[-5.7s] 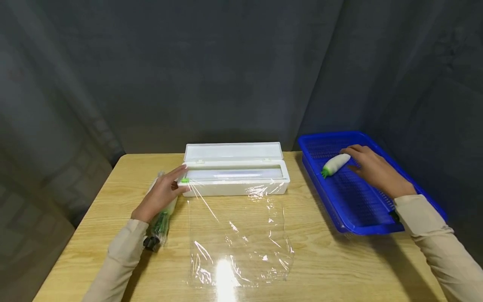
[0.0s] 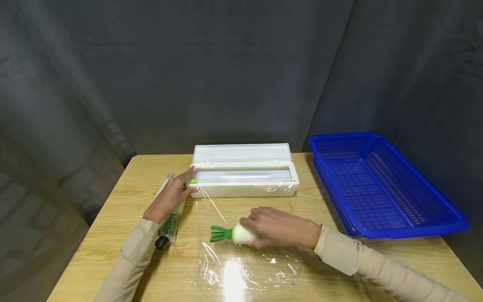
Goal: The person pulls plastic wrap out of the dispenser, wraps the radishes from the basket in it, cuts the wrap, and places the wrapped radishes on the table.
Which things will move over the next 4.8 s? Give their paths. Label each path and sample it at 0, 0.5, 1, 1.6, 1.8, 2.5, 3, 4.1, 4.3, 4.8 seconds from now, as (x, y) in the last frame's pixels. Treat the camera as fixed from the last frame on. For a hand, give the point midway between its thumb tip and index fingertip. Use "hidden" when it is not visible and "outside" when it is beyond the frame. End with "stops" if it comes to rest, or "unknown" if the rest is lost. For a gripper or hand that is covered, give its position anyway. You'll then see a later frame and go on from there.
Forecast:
white radish with green leaves: (241, 235) (240, 244) (241, 248) (244, 247) (248, 248) (248, 248) (248, 248) (248, 248) (248, 249) (247, 242)
clear plastic wrap sheet: (248, 239) (248, 239) (248, 239) (248, 239) (248, 239) (247, 233) (246, 232) (244, 230) (245, 229) (247, 224)
left hand: (198, 180) (199, 180) (199, 181) (210, 207) (215, 245) (201, 286) (201, 272) (211, 228) (221, 233) (239, 257)
right hand: (250, 239) (247, 249) (247, 252) (266, 266) (276, 274) (290, 280) (291, 272) (281, 232) (273, 243) (266, 252)

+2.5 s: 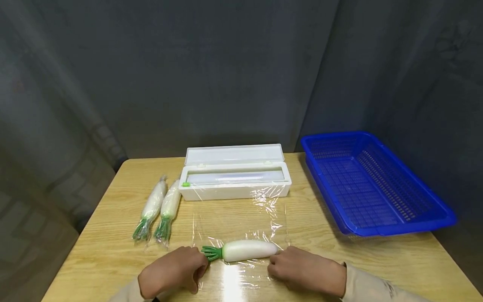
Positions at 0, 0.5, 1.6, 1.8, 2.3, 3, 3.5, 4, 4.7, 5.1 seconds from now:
white radish with green leaves: (241, 250) (241, 250) (241, 250) (241, 251) (240, 244) (241, 233) (240, 229) (241, 221) (241, 217) (241, 217)
clear plastic wrap sheet: (240, 235) (239, 234) (237, 232) (238, 231) (240, 225) (239, 219) (239, 218) (240, 213) stops
left hand: (194, 290) (194, 276) (204, 231) (214, 236) (232, 260) (225, 234) (225, 227) (223, 220) (225, 217) (225, 217)
right hand: (285, 280) (285, 273) (274, 233) (266, 244) (260, 254) (257, 234) (260, 229) (258, 220) (262, 217) (262, 221)

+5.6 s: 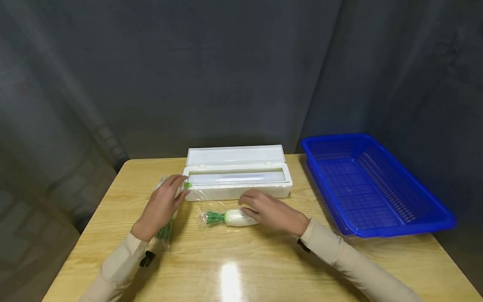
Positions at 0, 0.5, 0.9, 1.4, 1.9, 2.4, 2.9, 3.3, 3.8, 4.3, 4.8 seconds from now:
right hand: (243, 212) (222, 198) (198, 195) (198, 192) (186, 187) (195, 191) (202, 188) (193, 192) (186, 189) (191, 189) (198, 189)

